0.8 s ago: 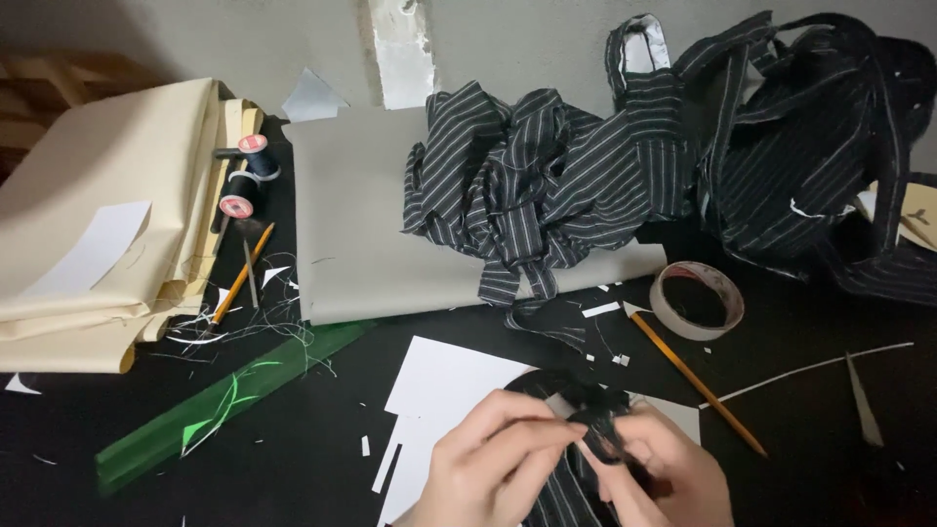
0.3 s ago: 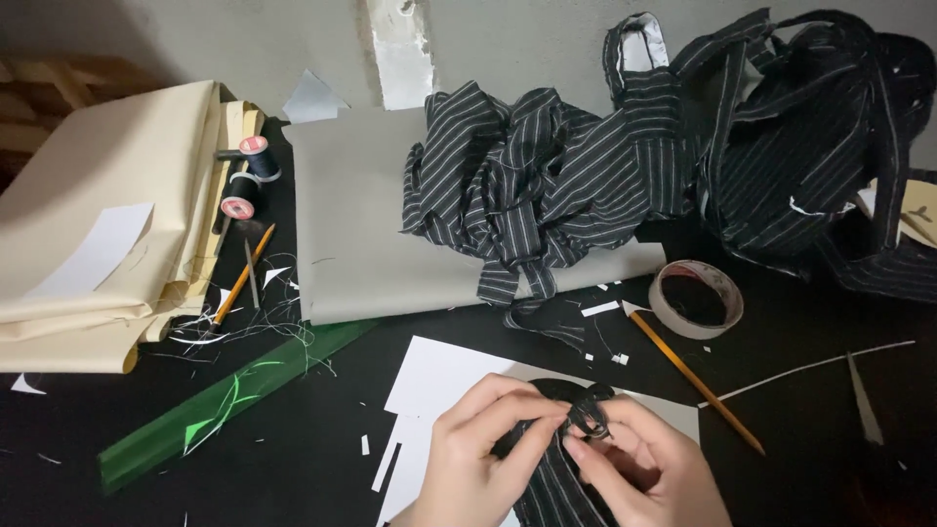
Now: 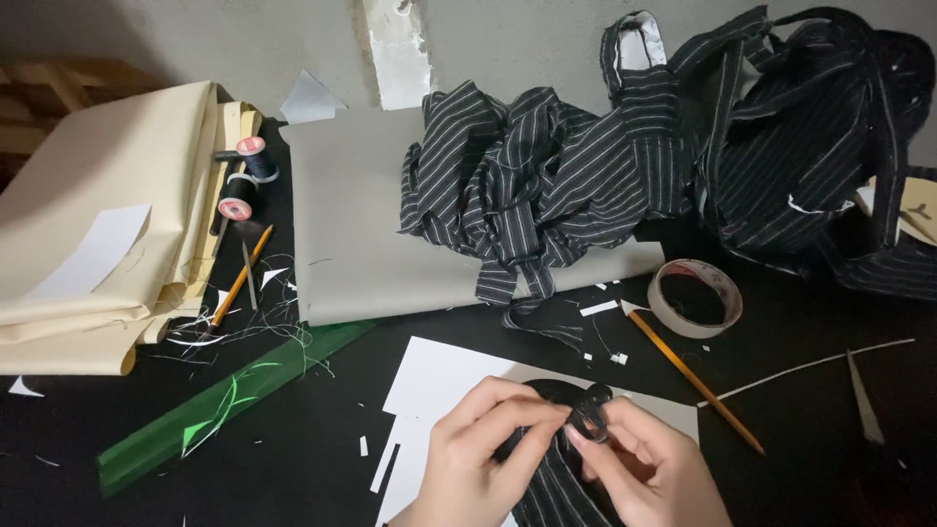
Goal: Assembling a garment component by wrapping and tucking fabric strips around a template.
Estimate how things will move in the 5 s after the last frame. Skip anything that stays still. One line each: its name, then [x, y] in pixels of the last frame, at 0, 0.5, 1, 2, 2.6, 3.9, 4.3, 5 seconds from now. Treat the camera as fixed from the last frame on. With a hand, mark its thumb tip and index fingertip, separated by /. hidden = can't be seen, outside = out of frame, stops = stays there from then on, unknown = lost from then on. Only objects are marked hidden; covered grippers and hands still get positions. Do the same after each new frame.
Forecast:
black pinstriped garment piece: [562, 460] [563, 448] [568, 441] [563, 451] [561, 449] [565, 450] [559, 453] [555, 445]
sewing needle with thread: hidden hidden hidden hidden hidden hidden [554, 367] [659, 289]
left hand: [555, 418]/[564, 409] [557, 444]/[570, 420] [562, 443]/[579, 426] [546, 428]/[566, 412] [543, 423]/[560, 411] [551, 409]/[556, 394] [553, 414]/[554, 399] [541, 397]/[547, 381]
right hand: [571, 435]/[568, 449] [577, 437]/[574, 462] [604, 473]/[587, 458] [578, 441]/[570, 449] [574, 448]/[593, 473] [562, 376]/[545, 389] [559, 366]/[545, 388] [665, 289]/[653, 281]

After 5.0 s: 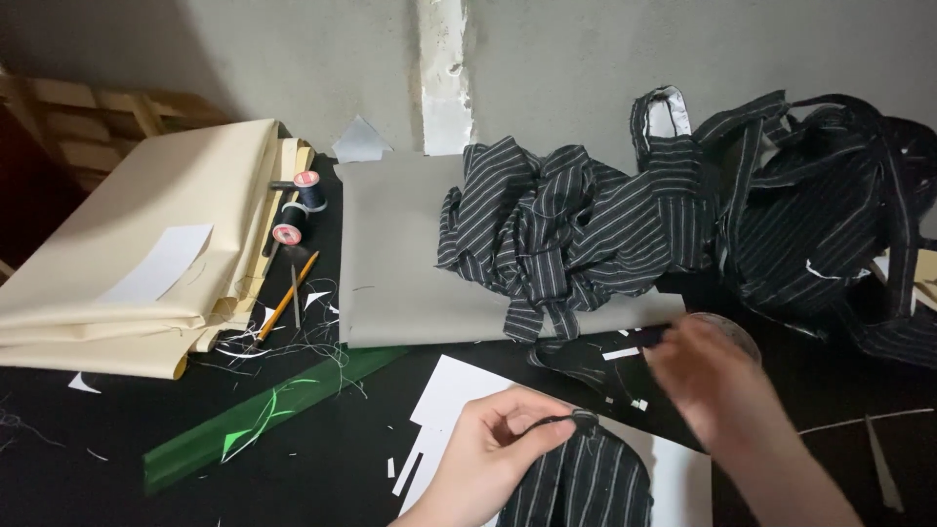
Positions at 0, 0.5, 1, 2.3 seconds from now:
sewing needle with thread: [682, 335] [745, 294] [655, 326] [600, 423]
left hand: [569, 427]/[575, 412] [574, 436]/[577, 421] [575, 440]/[576, 410] [577, 442]/[583, 430]
right hand: [688, 336]/[675, 328] [742, 308]/[735, 306] [674, 346]/[657, 336] [617, 427]/[613, 449]

